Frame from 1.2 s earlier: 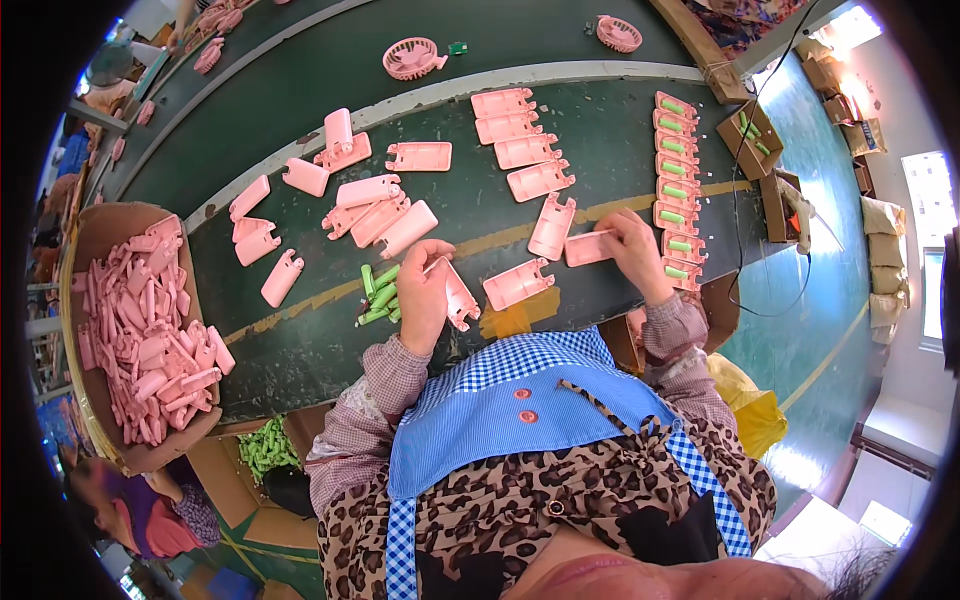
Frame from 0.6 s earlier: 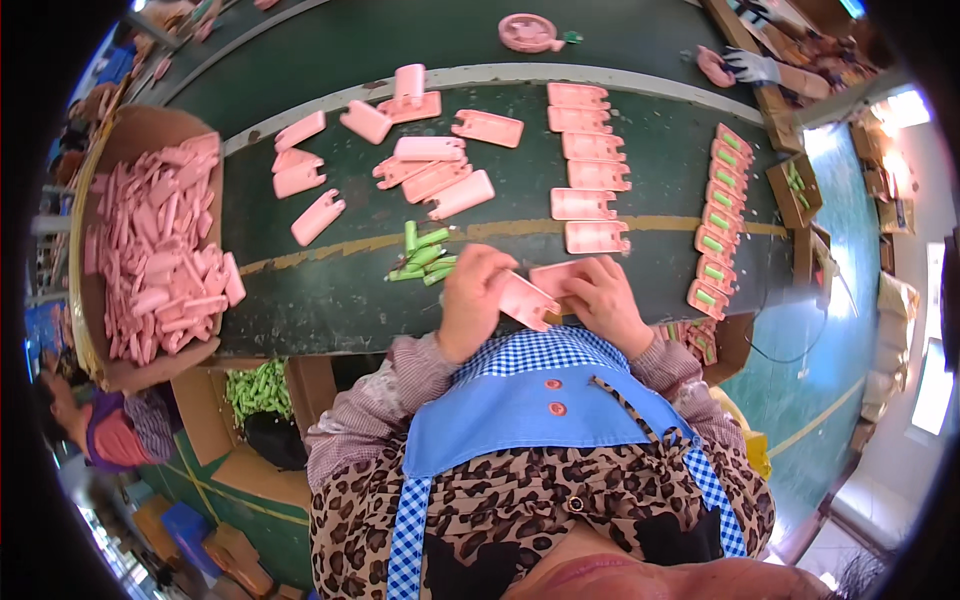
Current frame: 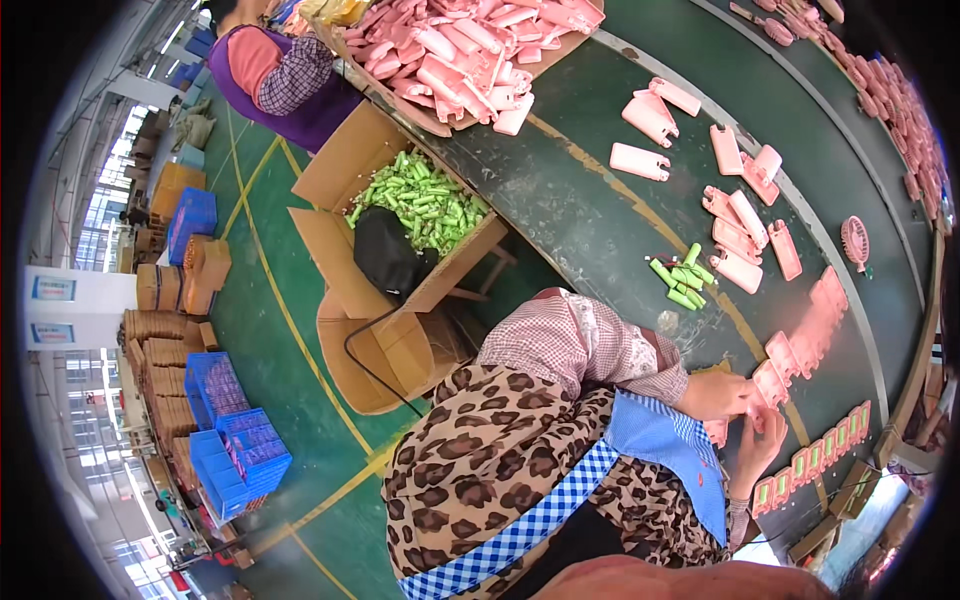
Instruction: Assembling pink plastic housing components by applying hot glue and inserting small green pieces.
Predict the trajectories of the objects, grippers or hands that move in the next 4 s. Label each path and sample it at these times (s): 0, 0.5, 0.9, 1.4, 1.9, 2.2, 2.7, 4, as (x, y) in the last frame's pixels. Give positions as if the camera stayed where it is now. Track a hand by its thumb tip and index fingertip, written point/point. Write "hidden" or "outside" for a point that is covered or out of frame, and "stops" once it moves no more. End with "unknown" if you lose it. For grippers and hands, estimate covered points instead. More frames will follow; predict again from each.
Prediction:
pink plastic housing shell: (754, 402) (760, 408) (758, 413) (754, 407) (770, 374) (789, 380) (766, 419) (775, 443)
pink plastic housing shell: (717, 430) (742, 428) (739, 431) (725, 418) (742, 405) (737, 427) (743, 442) (758, 456)
pink plastic housing shell: (770, 382) (770, 382) (770, 382) (770, 382) (802, 368) (829, 384) (820, 410) (812, 441)
pink plastic housing shell: (783, 357) (783, 357) (783, 357) (783, 357) (788, 348) (813, 353) (813, 387) (814, 412)
pink plastic housing shell: (804, 345) (804, 345) (804, 345) (804, 345) (802, 338) (826, 341) (828, 376) (830, 395)
pink plastic housing shell: (816, 324) (816, 324) (816, 324) (816, 324) (811, 320) (831, 326) (837, 363) (842, 375)
pink plastic housing shell: (823, 303) (823, 303) (823, 303) (823, 303) (825, 305) (840, 318) (851, 353) (854, 358)
pink plastic housing shell: (833, 288) (833, 288) (833, 288) (833, 288) (833, 291) (845, 310) (859, 341) (864, 343)
left hand: (729, 417)/(735, 411) (753, 412)/(764, 399) (749, 418)/(765, 398) (766, 376)/(798, 345) (820, 323)/(832, 305) (828, 340)/(840, 323) (831, 358)/(849, 346) (780, 433)/(816, 416)
right hand: (752, 417)/(760, 410) (764, 433)/(770, 427) (751, 435)/(764, 426) (709, 422)/(746, 406) (716, 378)/(753, 356) (735, 396)/(769, 376) (754, 415)/(793, 398) (792, 522)/(811, 521)

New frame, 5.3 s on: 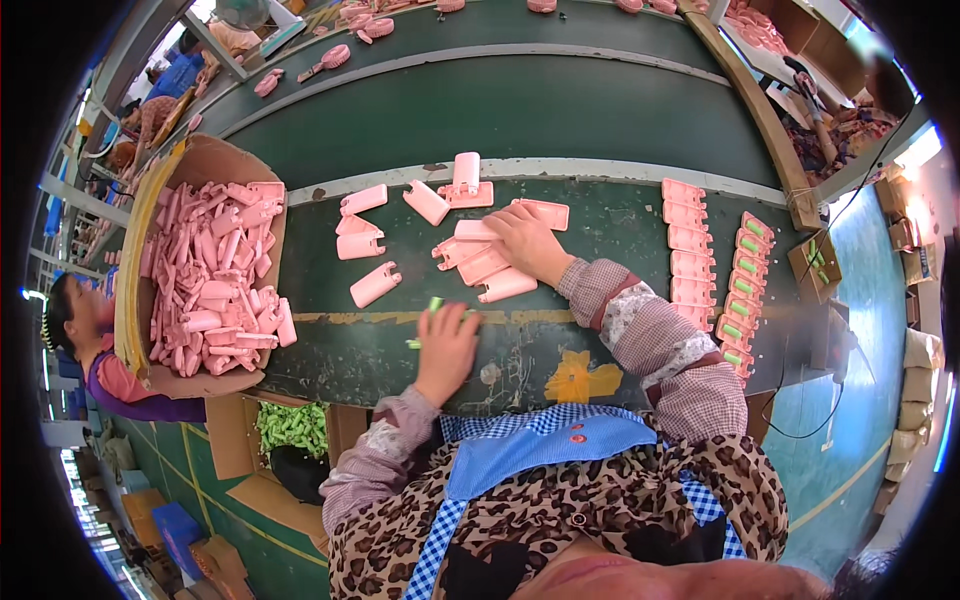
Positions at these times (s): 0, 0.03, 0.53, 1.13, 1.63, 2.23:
pink plastic housing shell: (545, 214) (545, 214) (545, 214) (549, 214) (595, 270) (553, 308)
pink plastic housing shell: (478, 229) (479, 228) (543, 221) (548, 248) (548, 248) (548, 263)
pink plastic housing shell: (507, 283) (507, 283) (517, 284) (503, 304) stops
left hand: (480, 340)/(484, 315) (467, 337)/(468, 312) (510, 310)/(506, 276) (500, 316)/(492, 294) (482, 280)/(481, 269) (489, 267)/(488, 264)
right hand: (496, 240)/(487, 220) (498, 238)/(490, 219) (563, 218)/(560, 210) (564, 222)/(565, 221) (582, 298)/(582, 279) (564, 288)/(557, 280)

